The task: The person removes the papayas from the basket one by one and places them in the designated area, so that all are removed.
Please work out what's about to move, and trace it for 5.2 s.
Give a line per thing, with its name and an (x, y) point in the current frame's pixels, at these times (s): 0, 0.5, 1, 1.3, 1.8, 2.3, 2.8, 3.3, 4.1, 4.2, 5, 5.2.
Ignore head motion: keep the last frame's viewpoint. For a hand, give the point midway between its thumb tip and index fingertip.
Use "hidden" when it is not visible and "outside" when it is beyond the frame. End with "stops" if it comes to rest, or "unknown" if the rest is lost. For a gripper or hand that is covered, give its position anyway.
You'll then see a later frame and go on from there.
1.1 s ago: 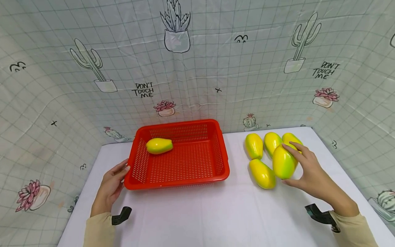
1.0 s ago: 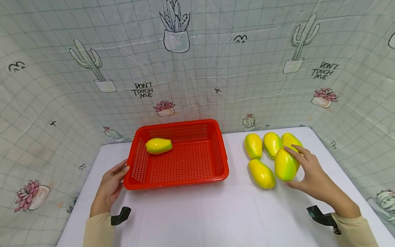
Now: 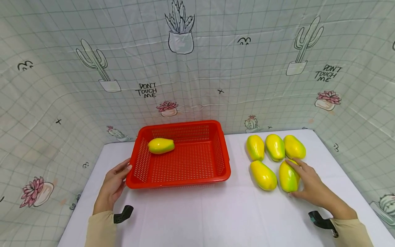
right hand: (286, 177) (285, 176) (284, 176) (285, 174) (286, 173) (288, 170) (282, 157) (264, 148) (231, 144) (227, 144) (198, 145) (195, 147)

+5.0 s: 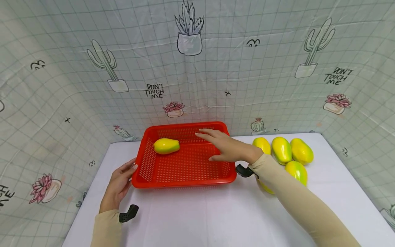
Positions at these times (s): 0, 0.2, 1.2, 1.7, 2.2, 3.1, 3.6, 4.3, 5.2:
yellow-green papaya: (167, 146) (167, 146) (167, 146) (167, 146) (167, 146) (166, 146) (167, 150) (171, 155) (176, 159)
right hand: (204, 146) (200, 148) (185, 151) (179, 150) (171, 147) (166, 147) (167, 150) (171, 155) (175, 160)

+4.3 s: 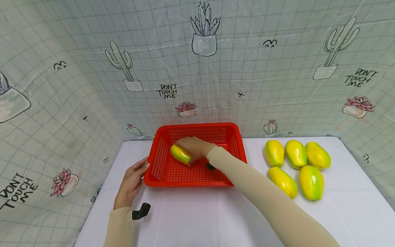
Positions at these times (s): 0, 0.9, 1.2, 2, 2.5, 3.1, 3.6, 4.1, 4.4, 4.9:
yellow-green papaya: (181, 154) (187, 159) (190, 156) (213, 149) (234, 149) (264, 154) (282, 162) (295, 164) (304, 167) (317, 169)
right hand: (182, 155) (186, 160) (189, 158) (211, 151) (233, 151) (262, 154) (279, 163) (292, 166) (301, 167) (315, 169)

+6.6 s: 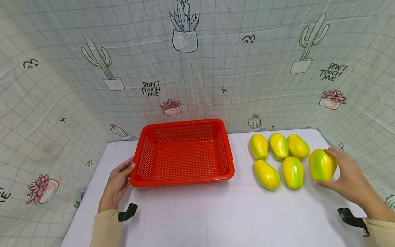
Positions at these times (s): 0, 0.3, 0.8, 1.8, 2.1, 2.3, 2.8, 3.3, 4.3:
yellow-green papaya: (322, 165) (321, 169) (317, 172) stops
right hand: (319, 166) (317, 168) (312, 171) (311, 169) (312, 168) (312, 169) (313, 169) (314, 169) (327, 152)

